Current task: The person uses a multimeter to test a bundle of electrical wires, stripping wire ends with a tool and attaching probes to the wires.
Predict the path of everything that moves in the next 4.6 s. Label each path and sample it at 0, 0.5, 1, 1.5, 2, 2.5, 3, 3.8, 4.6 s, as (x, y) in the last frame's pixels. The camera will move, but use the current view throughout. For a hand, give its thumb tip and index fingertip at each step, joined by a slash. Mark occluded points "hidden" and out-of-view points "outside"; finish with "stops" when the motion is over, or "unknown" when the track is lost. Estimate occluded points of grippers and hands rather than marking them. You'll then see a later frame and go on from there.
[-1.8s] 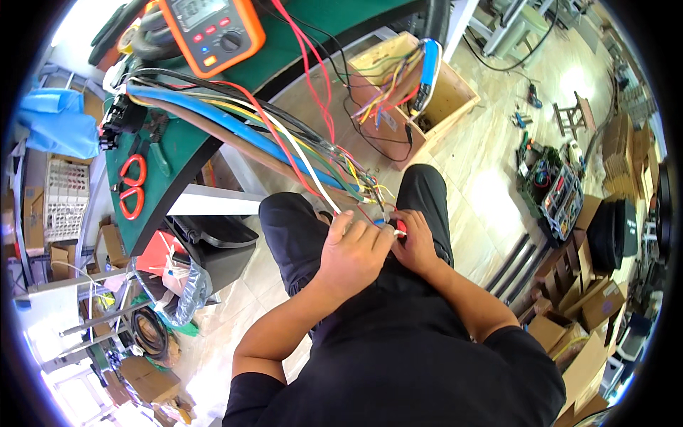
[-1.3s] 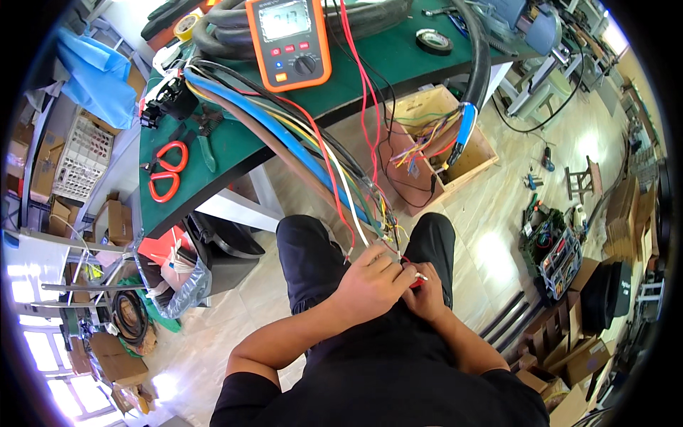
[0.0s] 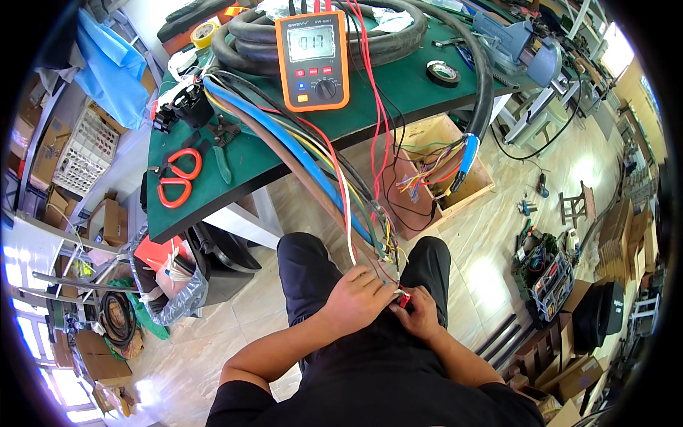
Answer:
red test clip probe: (403, 300) (403, 300) (402, 300) (402, 299) (445, 288) (472, 295) (422, 266) (459, 230) (481, 214)
white wire: (346, 203) (345, 204) (344, 202) (344, 201) (346, 203) (354, 202) (367, 224) (367, 224) (345, 181)
thick red wire: (337, 171) (337, 171) (337, 171) (337, 171) (337, 171) (337, 171) (339, 179) (390, 188) (400, 182)
left hand: (387, 297)/(388, 289) (388, 295)/(388, 287) (389, 295)/(388, 287) (388, 295)/(389, 287) (407, 296)/(409, 286) (432, 293)/(438, 280) (352, 210)/(336, 192) (376, 241)/(382, 233) (380, 237)/(387, 228)
right hand: (389, 309)/(400, 294) (389, 309)/(400, 295) (389, 310)/(400, 296) (388, 310)/(400, 295) (425, 299)/(423, 288) (443, 293)/(449, 290) (409, 274)/(407, 263) (439, 244)/(445, 236) (464, 225)/(465, 222)

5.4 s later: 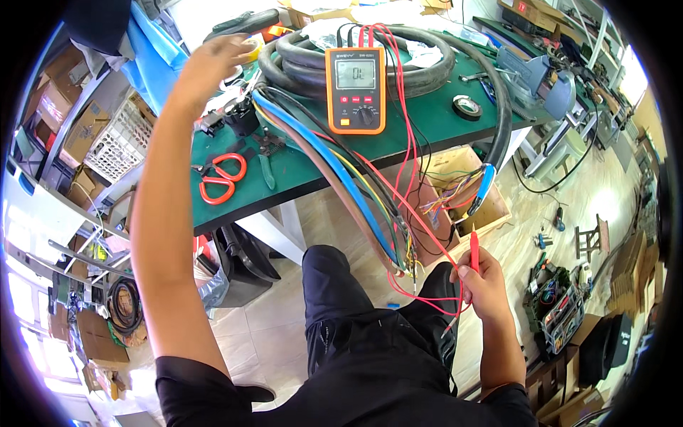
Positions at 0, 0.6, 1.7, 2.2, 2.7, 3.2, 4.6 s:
red test clip probe: (475, 250) (515, 271) (468, 272) (449, 278) (436, 294) (413, 330) (316, 316)
white wire: (237, 96) (231, 138) stops
thick red wire: (411, 211) (372, 223) (374, 220) (368, 219) (360, 228) (358, 247) (325, 226)
left hand: (244, 40)/(249, 40) (413, 281)/(414, 271) (433, 263)/(434, 255) (425, 269)/(430, 257) (407, 286)/(410, 260) (392, 327)/(392, 318) (312, 313)/(316, 305)
right hand: (462, 268)/(461, 266) (511, 299)/(485, 283) (461, 286)/(443, 279) (442, 295)/(434, 293) (422, 311)/(423, 291) (396, 338)/(406, 321) (446, 245)/(454, 235)

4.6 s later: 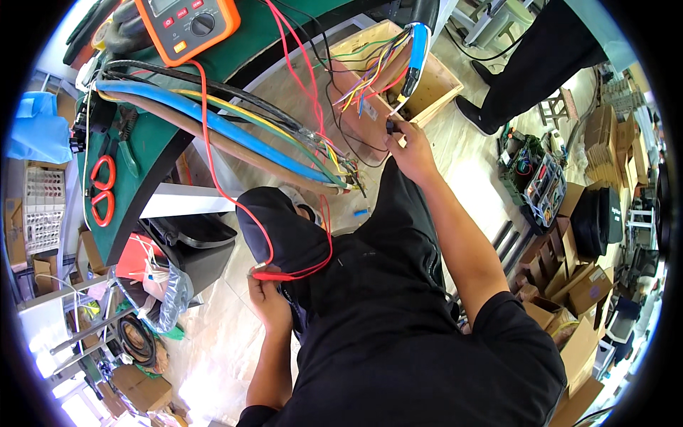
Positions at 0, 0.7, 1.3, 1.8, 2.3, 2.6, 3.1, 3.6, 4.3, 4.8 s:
orange multimeter: (189, 23) (189, 23) (189, 23) (189, 23) (189, 23) (189, 23) (189, 23) (189, 23) (189, 23) (169, 7)
red test clip probe: (271, 276) (252, 265) hidden hidden hidden hidden hidden hidden hidden hidden
black test clip probe: (393, 127) (408, 144) (410, 144) (404, 153) (409, 151) (393, 124) stops
thick red wire: (217, 184) (201, 190) (219, 145) (219, 145) (219, 145) (221, 141) (218, 176) (236, 179) (268, 180) (305, 181)
left hand: (265, 275)/(266, 264) (252, 268)/(250, 259) (253, 271)/(249, 256) (265, 254)/(270, 244) (248, 177)/(249, 170) (223, 152)/(237, 140) (270, 249)/(265, 226) (318, 266)/(323, 250) (347, 259)/(352, 246) (256, 116)/(105, 89)
right hand: (387, 138)/(394, 123) (402, 151)/(404, 143) (404, 154)/(407, 147) (401, 166)/(402, 156) (406, 166)/(408, 155) (402, 164)/(406, 148) (306, 110)/(323, 84) (299, 119)/(303, 112) (449, 185)/(449, 186) (449, 170)/(438, 174)

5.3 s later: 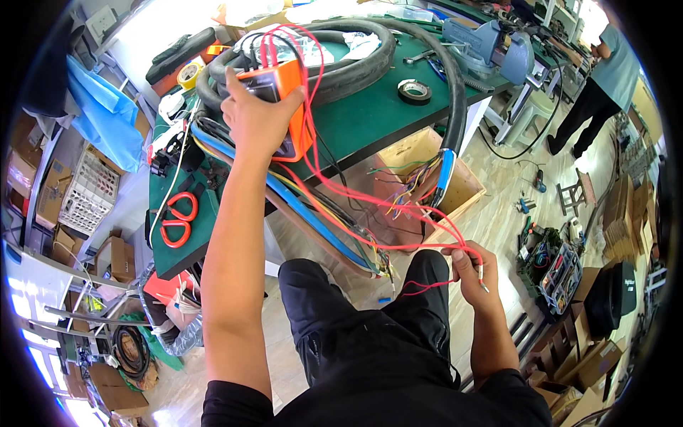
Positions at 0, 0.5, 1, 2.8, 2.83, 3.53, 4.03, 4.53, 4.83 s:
orange multimeter: (275, 109) (273, 93) (274, 104) stops
red test clip probe: hidden hidden hidden (431, 327) (437, 311) (445, 297) (441, 306) (441, 307) (464, 301)
thick red wire: (357, 238) (359, 240) (319, 204) (355, 218) (355, 218) (355, 218) (306, 203) (337, 212) (394, 251)
left hand: (304, 93)/(228, 72) (308, 87)/(231, 69) (416, 237)/(436, 220) (430, 335)/(426, 338) (431, 327)/(430, 329) (411, 334)/(415, 318) (369, 234)/(354, 226) (382, 238)/(373, 228) (419, 298)/(425, 285)
right hand: (454, 249)/(443, 253) (456, 246)/(443, 253) (439, 250)/(433, 249) (376, 377)/(377, 370) (381, 375)/(382, 368) (435, 301)/(427, 296) (431, 309)/(425, 304) (431, 311)/(426, 306) (451, 302)/(444, 298)

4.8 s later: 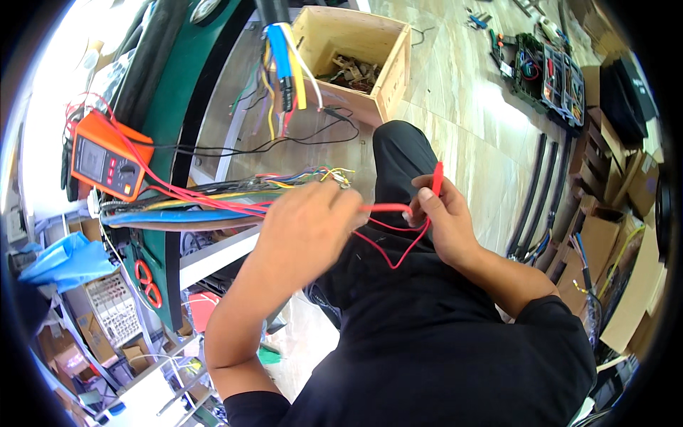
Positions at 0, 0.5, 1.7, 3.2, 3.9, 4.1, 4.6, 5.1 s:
red test clip probe: (438, 179) (409, 178) (338, 192) (332, 215) stops
thick red wire: (254, 211) (214, 271) (200, 276) (227, 250) (240, 232) (238, 229) (209, 234) (209, 234)
left hand: (356, 221)/(351, 203) (355, 339)/(344, 326) (301, 252)/(290, 243) (321, 242)/(314, 235) (313, 232)/(309, 229) (316, 232)/(310, 228) (313, 166)/(305, 144) (320, 126)/(339, 113)
right hand: (420, 191)/(412, 186) (383, 203)/(379, 191) (299, 235)/(300, 225) (346, 169)/(348, 159) (308, 104)/(303, 90) (309, 97)/(306, 96) (324, 87)/(318, 97) (358, 105)/(348, 104)

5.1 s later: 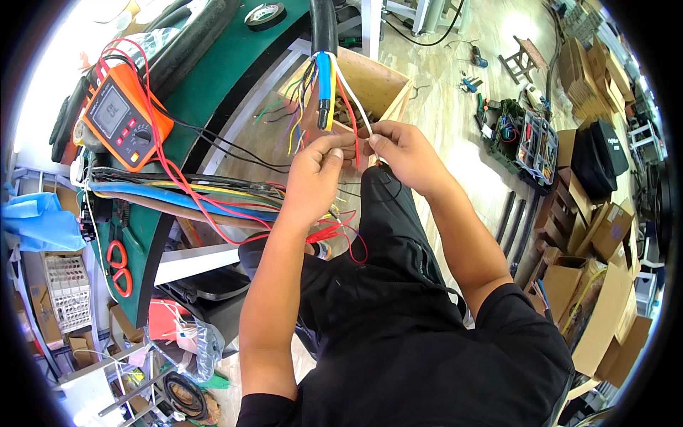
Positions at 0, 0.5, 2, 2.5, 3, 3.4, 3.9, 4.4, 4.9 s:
black test clip probe: (380, 173) (374, 187) (352, 189) (353, 181) (346, 180) (359, 170) (359, 167) (360, 167) (367, 165)
left hand: (340, 149)/(356, 143) (359, 133)/(367, 139) (314, 149)/(312, 140) (330, 149)/(329, 143) (326, 157)/(314, 142) (128, 170)/(105, 164) (143, 152)/(119, 135) (144, 153)/(123, 135) (145, 151)/(127, 137)
right hand: (373, 139)/(362, 137) (368, 189)/(377, 161) (351, 206)/(363, 203) (357, 196)/(360, 191) (351, 194)/(361, 191) (359, 184)/(364, 178) (360, 181)/(369, 177) (362, 181)/(370, 177) (369, 179)/(375, 173)

